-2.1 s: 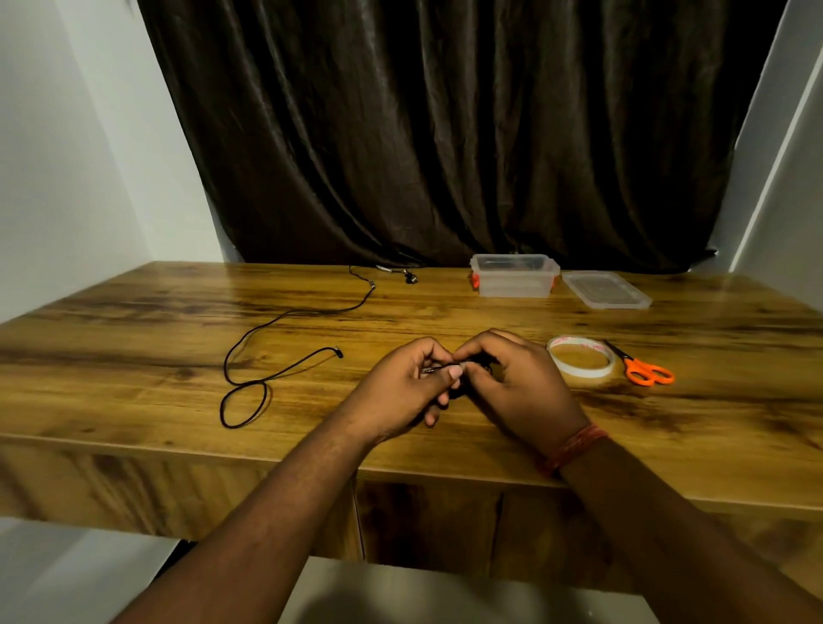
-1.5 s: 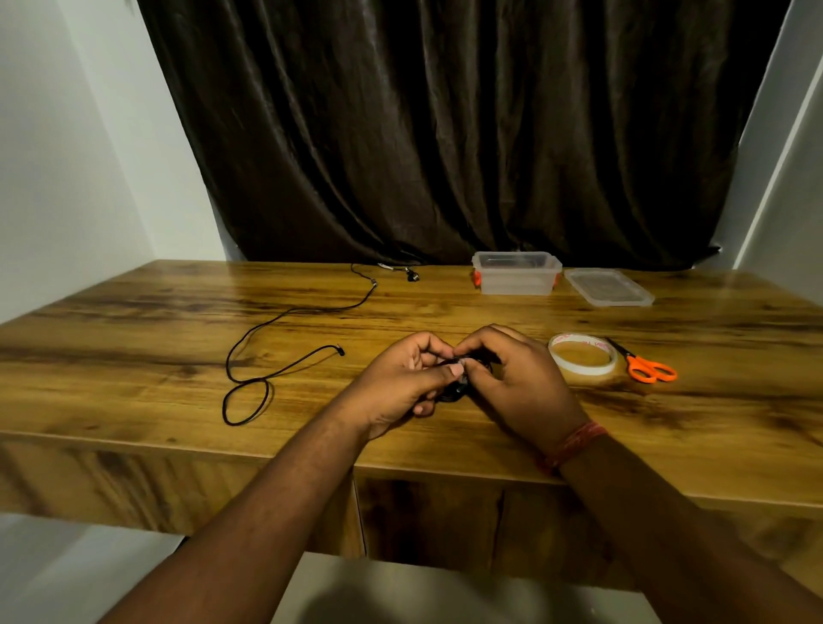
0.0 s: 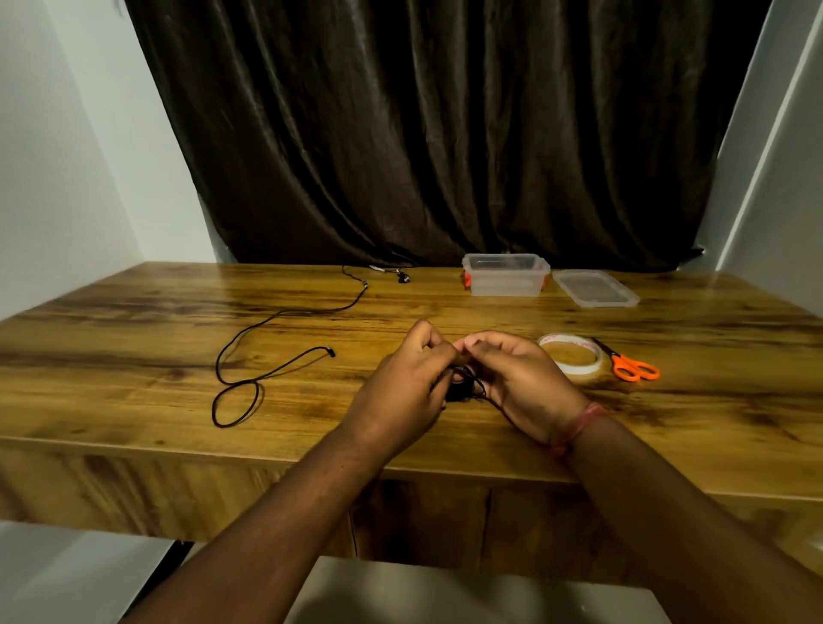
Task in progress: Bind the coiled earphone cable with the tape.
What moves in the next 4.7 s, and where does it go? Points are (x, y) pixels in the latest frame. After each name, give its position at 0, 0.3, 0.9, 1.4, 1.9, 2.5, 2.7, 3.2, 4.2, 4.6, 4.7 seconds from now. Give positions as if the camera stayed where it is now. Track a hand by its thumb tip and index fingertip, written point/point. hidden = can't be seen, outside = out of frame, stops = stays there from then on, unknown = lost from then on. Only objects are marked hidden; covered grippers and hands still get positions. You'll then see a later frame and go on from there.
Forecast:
coiled black earphone cable: (462, 383) (466, 387) (466, 380) (456, 381) (444, 381) (444, 371) (447, 369) (454, 380) stops
left hand: (454, 370)/(458, 362) (457, 374)/(459, 369) (463, 367)/(463, 368) (448, 358)/(449, 355) (431, 354)/(438, 354) (446, 361)/(443, 349) (445, 358)/(446, 348) (453, 360)/(450, 359) (443, 351)/(444, 350) (445, 363)/(443, 360) (441, 360)/(440, 359)
right hand: (466, 346)/(452, 349) (462, 356)/(462, 348) (473, 346)/(477, 334) (463, 353)/(459, 344) (450, 373)/(437, 365) (455, 364)/(454, 345) (456, 361)/(457, 345) (462, 360)/(455, 353) (463, 361)/(462, 344) stops

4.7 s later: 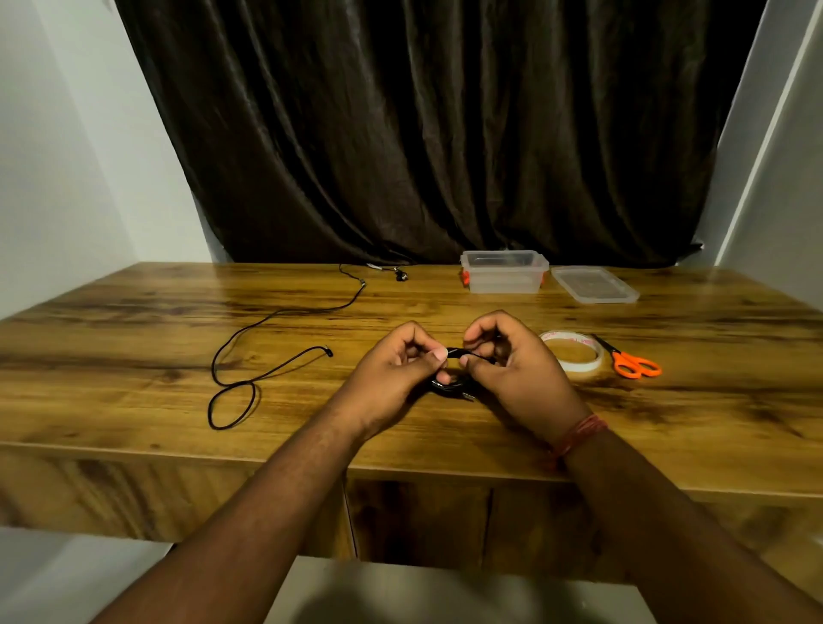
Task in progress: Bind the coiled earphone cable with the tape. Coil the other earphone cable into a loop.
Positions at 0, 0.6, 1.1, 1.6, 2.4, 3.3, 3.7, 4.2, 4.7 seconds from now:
coiled black earphone cable: (453, 373) (449, 377) (449, 376) (451, 377) (441, 369) (406, 346) (415, 347) (424, 348) (429, 350)
white tape roll: (570, 351) (570, 351) (570, 351) (570, 351) (558, 354) (449, 346) (456, 343) (462, 354) (468, 359)
left hand: (440, 358)/(439, 357) (443, 355)/(436, 356) (442, 357)/(445, 352) (439, 363)/(457, 360) (429, 359)/(448, 351) (428, 338)/(425, 332) (446, 347)/(438, 331) (457, 354)/(455, 354) (455, 357)/(456, 373)
right hand: (462, 360)/(463, 343) (454, 363)/(457, 349) (461, 354)/(460, 347) (464, 353)/(461, 345) (555, 373)/(553, 367) (454, 354)/(451, 354) (460, 354)/(457, 352) (471, 352)/(459, 353) (471, 364)/(461, 358)

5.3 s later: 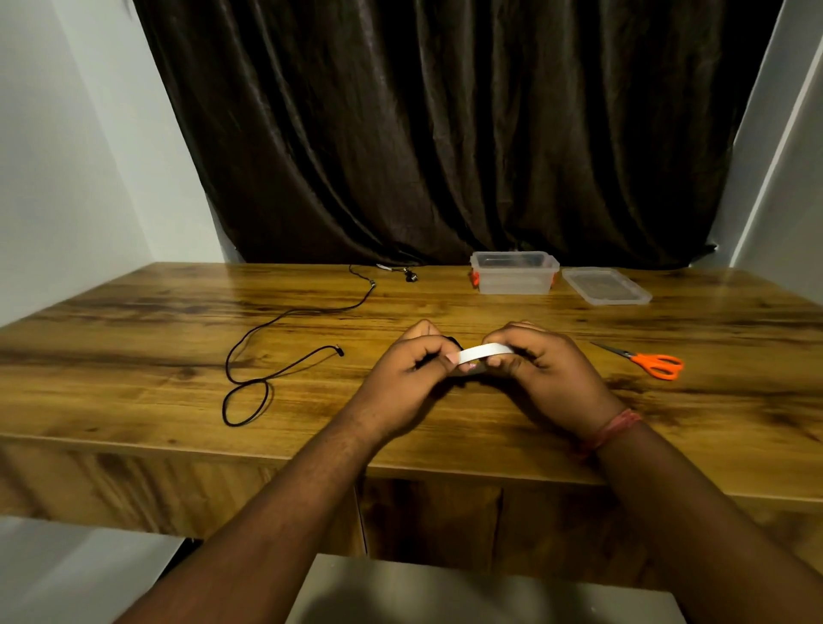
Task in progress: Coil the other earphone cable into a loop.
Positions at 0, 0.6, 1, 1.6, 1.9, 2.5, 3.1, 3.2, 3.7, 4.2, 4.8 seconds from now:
coiled black earphone cable: (450, 346) (454, 346) (455, 345) (459, 346) (458, 346) (460, 350) (466, 356) (466, 356) (464, 355) hidden hidden
left hand: (461, 357)/(471, 368) (462, 358)/(473, 371) (462, 358)/(476, 371) (464, 362)/(475, 378) (459, 365)/(473, 374) (465, 362)/(477, 372) (466, 372)/(480, 386) (463, 372)/(480, 384) (469, 367)/(482, 383) (474, 367)/(475, 382) (468, 363)/(476, 379)
right hand: (490, 353)/(478, 352) (487, 354)/(486, 366) (493, 349)/(491, 362) (494, 347)/(491, 364) (500, 340)/(498, 362) (497, 348)/(498, 365) (490, 352)/(492, 371) (497, 348)/(498, 365) (514, 340)/(512, 352) (478, 364)/(481, 380) (501, 348)/(501, 365)

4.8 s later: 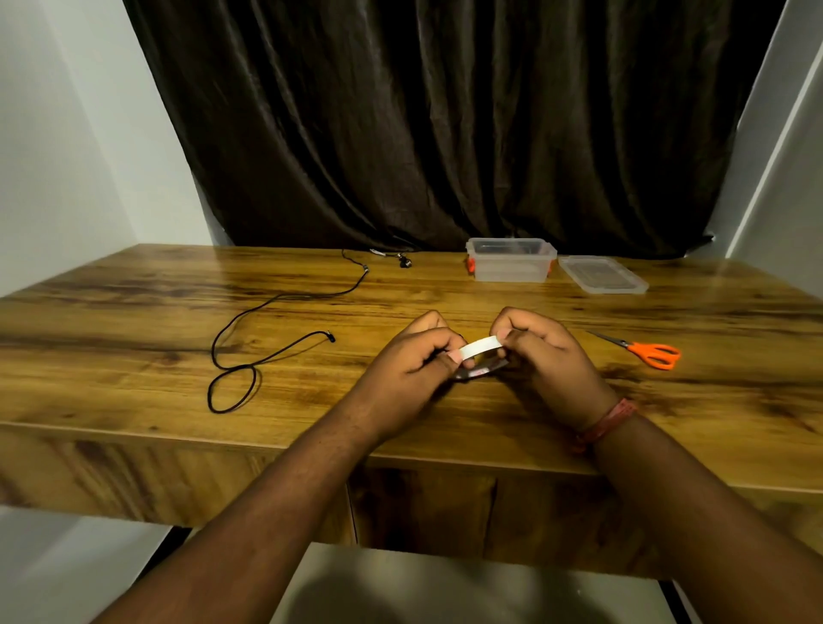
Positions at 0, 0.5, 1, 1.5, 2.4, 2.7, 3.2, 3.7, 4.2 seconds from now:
coiled black earphone cable: hidden (454, 343) (446, 349) (451, 371) (452, 381) (451, 382) hidden hidden hidden
white tape roll: (480, 358) (489, 350) (495, 345) (478, 371) (472, 369) (469, 369) (474, 367) (472, 372) (476, 374)
left hand: (464, 350)/(472, 367) (468, 348)/(473, 371) (464, 350)/(479, 365) (468, 365)/(473, 389) (466, 366)/(460, 394) (456, 372)/(460, 396) (478, 366)/(452, 397) (460, 375)/(464, 397) (460, 379)/(462, 400)
right hand: (498, 335)/(497, 352) (515, 327)/(511, 342) (526, 320)/(520, 333) (487, 344)/(490, 365) (475, 355)/(481, 377) (479, 359)/(480, 376) (475, 358)/(474, 376) (482, 356)/(475, 372) (489, 368)/(479, 376)

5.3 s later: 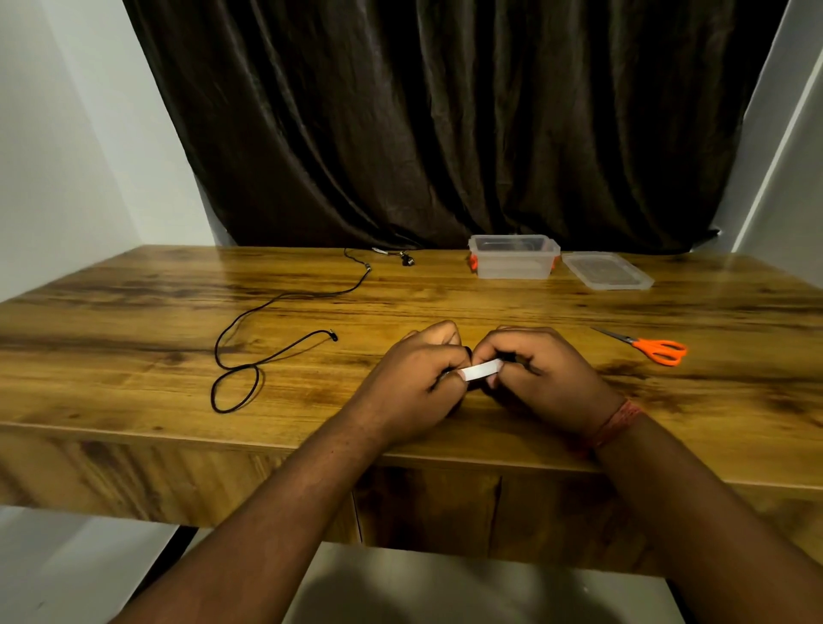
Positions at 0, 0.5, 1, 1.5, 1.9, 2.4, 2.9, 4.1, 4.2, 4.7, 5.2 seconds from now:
right hand: (494, 374)/(473, 376) (478, 369)/(464, 365) (473, 369)/(470, 359) (472, 371)/(469, 361) (472, 370)/(470, 363) (473, 371)/(472, 365) (475, 368)/(474, 361) (472, 368)/(471, 358) (474, 368)/(471, 358) (470, 374)/(469, 364) (475, 369)/(472, 363)

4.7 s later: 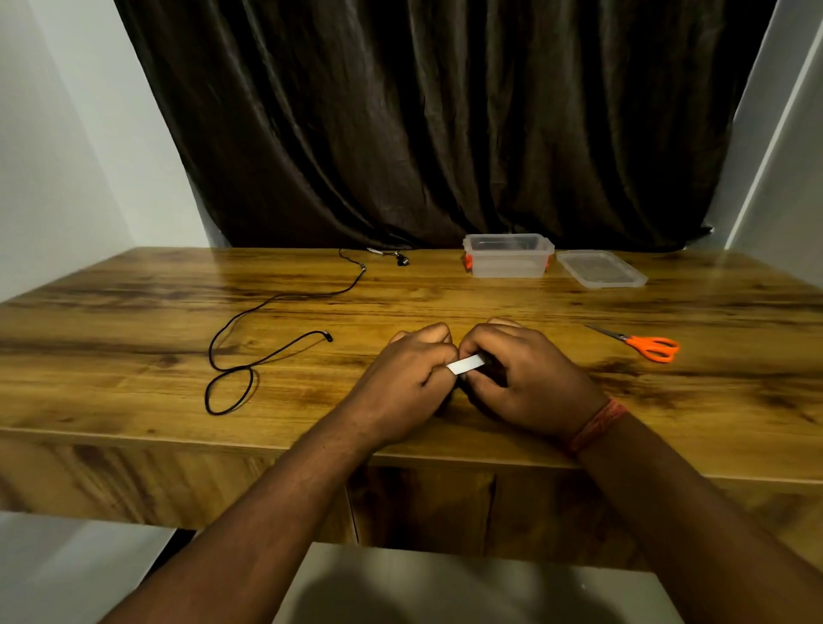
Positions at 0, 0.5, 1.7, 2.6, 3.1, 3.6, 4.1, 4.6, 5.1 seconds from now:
coiled black earphone cable: hidden hidden (454, 339) (431, 344) (430, 335) (429, 341) (429, 342) (432, 328) (420, 334)
white tape roll: (467, 365) (470, 365) (470, 357) (471, 335) stops
left hand: (451, 364)/(450, 385) (457, 365)/(456, 388) (451, 359)/(465, 367) (448, 341)/(443, 341) (459, 336)/(442, 327) (448, 337)/(446, 338) (447, 340)/(441, 343) (435, 332)/(436, 335) (434, 329)/(447, 327)
right hand: (464, 374)/(463, 363) (469, 369)/(466, 362) (473, 362)/(467, 349) (464, 357)/(466, 343) (467, 353)/(473, 344) (463, 356)/(469, 345) (462, 358)/(466, 347) (472, 351)/(476, 339) (472, 350)/(476, 341)

